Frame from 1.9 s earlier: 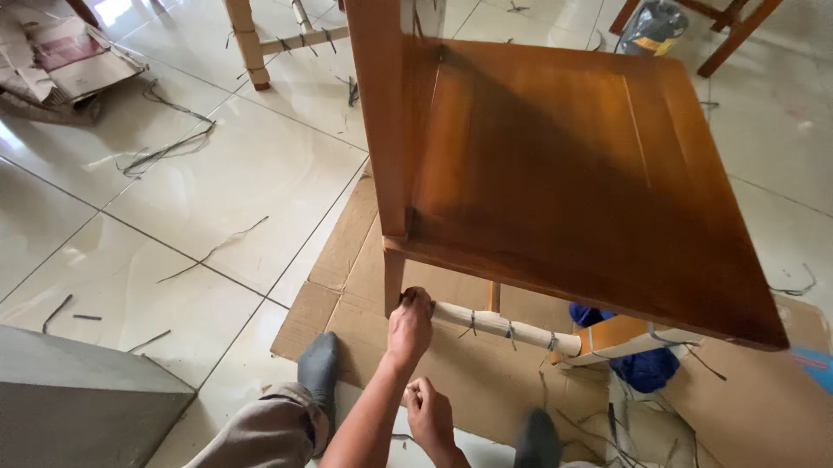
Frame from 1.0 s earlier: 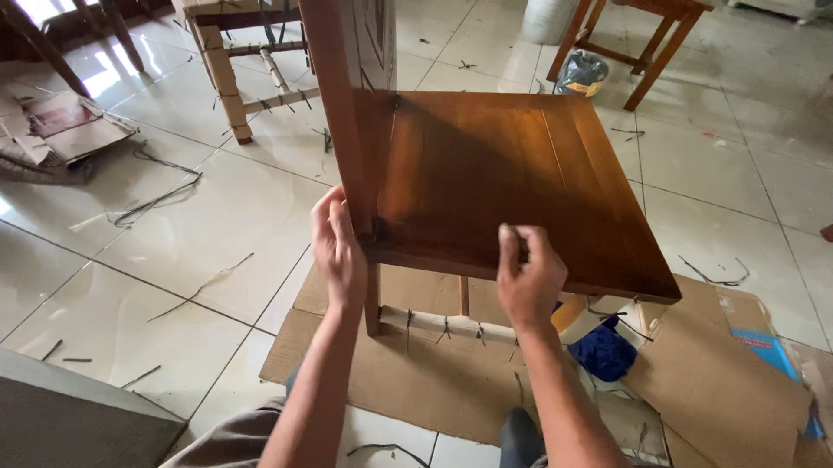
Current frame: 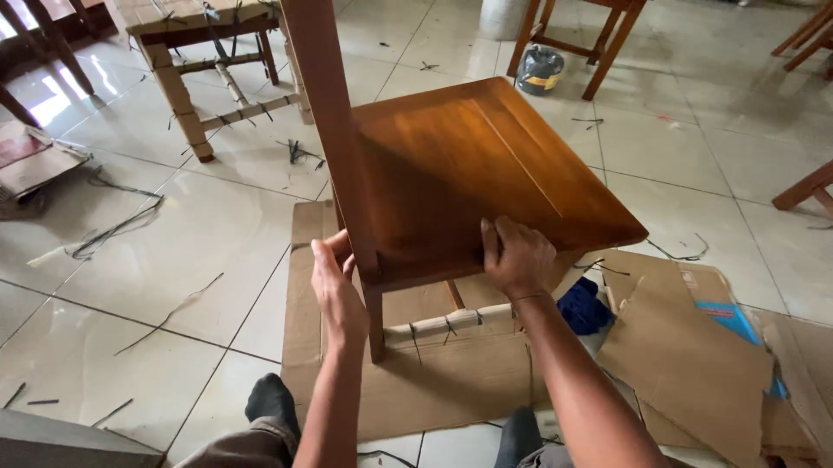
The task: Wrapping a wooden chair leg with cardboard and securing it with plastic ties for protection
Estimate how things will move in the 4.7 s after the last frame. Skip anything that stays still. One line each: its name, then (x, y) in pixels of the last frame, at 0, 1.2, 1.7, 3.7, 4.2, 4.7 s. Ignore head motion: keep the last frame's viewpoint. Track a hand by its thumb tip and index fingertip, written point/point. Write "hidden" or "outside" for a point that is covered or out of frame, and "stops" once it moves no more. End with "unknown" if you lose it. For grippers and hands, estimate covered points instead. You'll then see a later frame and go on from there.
left hand: (315, 239)/(356, 224) (378, 310)/(364, 281) (479, 412)/(477, 404) unknown
right hand: (486, 222)/(502, 245) (484, 252)/(491, 257) (499, 363)/(500, 326) outside outside outside

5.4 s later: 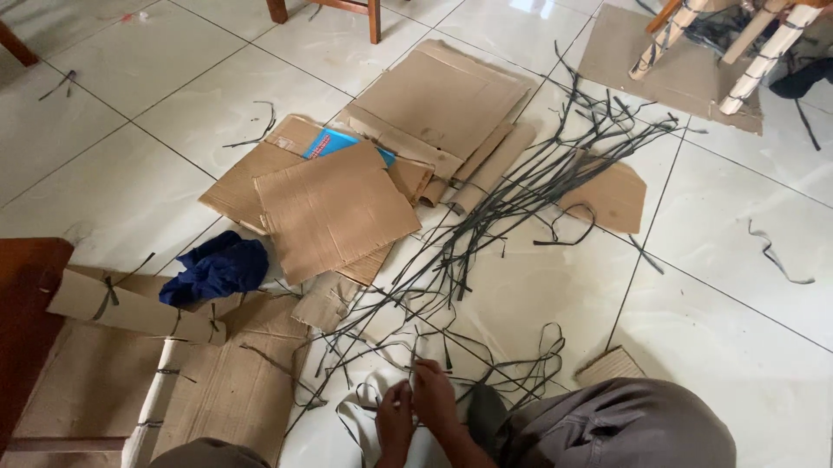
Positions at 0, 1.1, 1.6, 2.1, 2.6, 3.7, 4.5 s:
folded cardboard strip: (325, 302) (325, 302) (325, 302) (325, 302) (309, 306) (377, 341) (430, 312)
black plastic tie: (414, 358) (388, 395) (394, 398) (389, 399) hidden hidden hidden
left hand: (405, 388)/(408, 386) (354, 382)/(357, 379) (350, 381)/(357, 382) (331, 355)/(335, 355) (309, 324)/(312, 323) (383, 404)/(392, 406) (396, 398)/(398, 398)
right hand: (416, 378)/(413, 373) (401, 394)/(406, 406) (413, 382)/(417, 400) (385, 401)/(395, 413) (365, 421)/(374, 426) (409, 379)/(401, 375) (427, 368)/(430, 362)

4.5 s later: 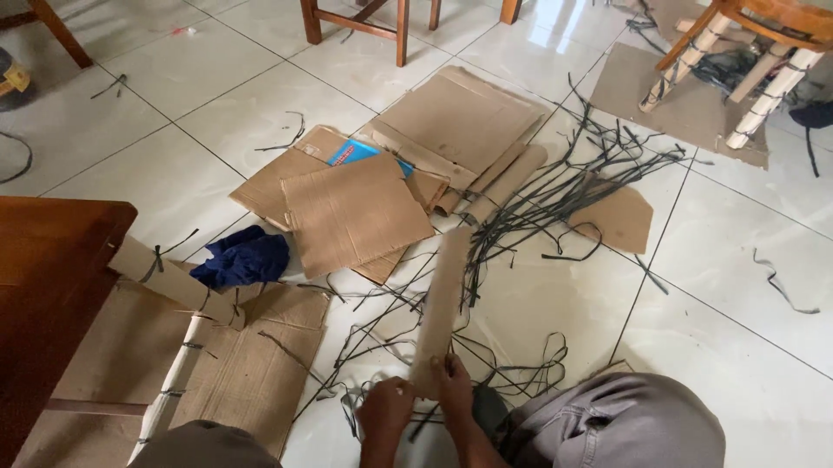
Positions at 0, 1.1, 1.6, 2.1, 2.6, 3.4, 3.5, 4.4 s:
folded cardboard strip: (440, 312) (303, 337) (252, 361) (165, 433) outside outside outside outside
left hand: (406, 386)/(406, 388) (345, 368)/(321, 358) (301, 386)/(276, 390) (227, 450)/(196, 456) outside outside outside outside
right hand: (435, 362)/(438, 357) (364, 387)/(359, 375) (333, 400)/(341, 408) (235, 434)/(236, 455) outside outside outside outside

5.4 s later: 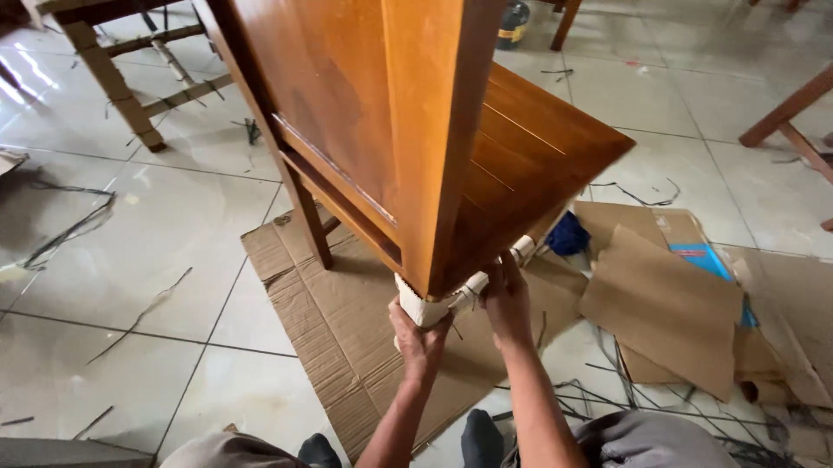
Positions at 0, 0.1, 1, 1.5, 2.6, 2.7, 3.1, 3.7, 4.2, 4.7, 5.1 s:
black plastic tie: hidden hidden (465, 322) (481, 299) (449, 398) (445, 392) (441, 387) (404, 312) (403, 318) (396, 313) (405, 321)
left hand: (453, 313)/(410, 297) (456, 314)/(410, 297) (453, 310)/(422, 292) (453, 312)/(423, 299) (435, 325)/(402, 289) (429, 328)/(406, 285) (392, 293)/(404, 283) (395, 285)/(400, 282) (362, 308)/(368, 305) (387, 322)/(396, 324) (399, 331)/(411, 332)
right hand: (496, 263)/(499, 246) (501, 265)/(501, 249) (477, 319)/(466, 305) (468, 312)/(465, 322) (406, 325)/(426, 310) (404, 318)/(425, 311) (398, 316)/(426, 324) (400, 316)/(424, 319) (402, 314)/(423, 312) (410, 320)/(421, 308) (416, 323)/(429, 308)

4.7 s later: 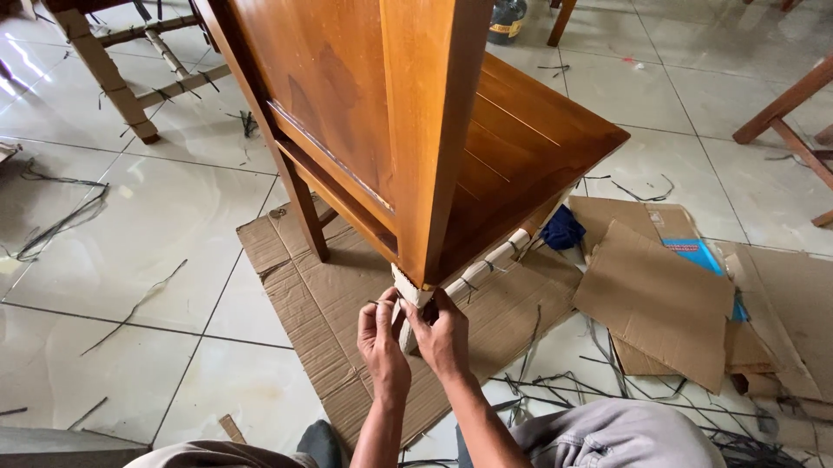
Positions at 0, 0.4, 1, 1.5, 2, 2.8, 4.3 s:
black plastic tie: (392, 300) (400, 308) (413, 312) (413, 313) (409, 322) (403, 326) (410, 316)
left hand: (382, 309)/(392, 311) (394, 317)/(406, 318) (402, 321)/(408, 318) (403, 328)/(408, 329) (413, 341)/(412, 339) (405, 337)/(405, 331) (409, 321)/(417, 325)
right hand: (406, 307)/(416, 296) (411, 310)/(424, 295) (420, 323)/(422, 322) (410, 330)/(412, 328) (412, 326)/(406, 326) (413, 325)/(408, 324) (426, 342)/(423, 334)

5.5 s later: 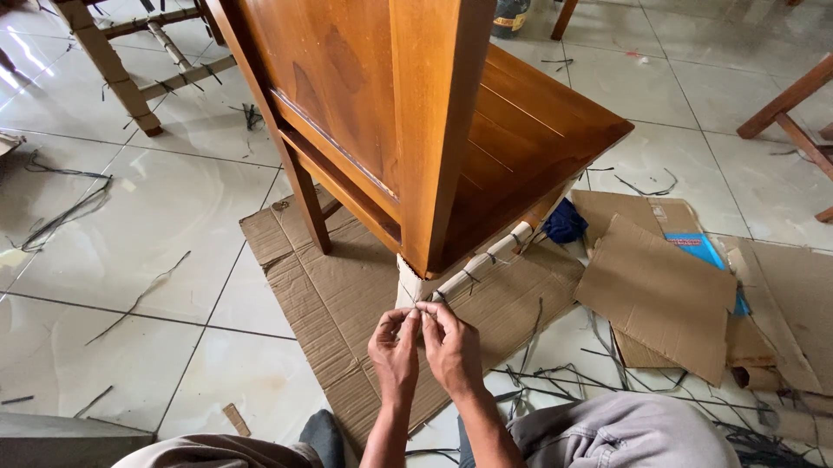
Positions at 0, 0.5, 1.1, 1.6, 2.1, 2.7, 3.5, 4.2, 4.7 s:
left hand: (413, 317)/(417, 315) (388, 311)/(411, 306) (404, 311)/(414, 309) (416, 319)/(420, 306) (412, 318)/(411, 315) (391, 311)/(388, 310) (406, 315)/(411, 315) (402, 312)/(404, 309) (401, 319)/(410, 316)
right hand: (425, 321)/(420, 309) (418, 315)/(420, 313) (423, 314)/(424, 317) (423, 314)/(426, 321) (423, 315)/(426, 319) (430, 308)/(434, 310) (434, 305)/(434, 300) (436, 305)/(436, 300) (436, 312)/(429, 307)

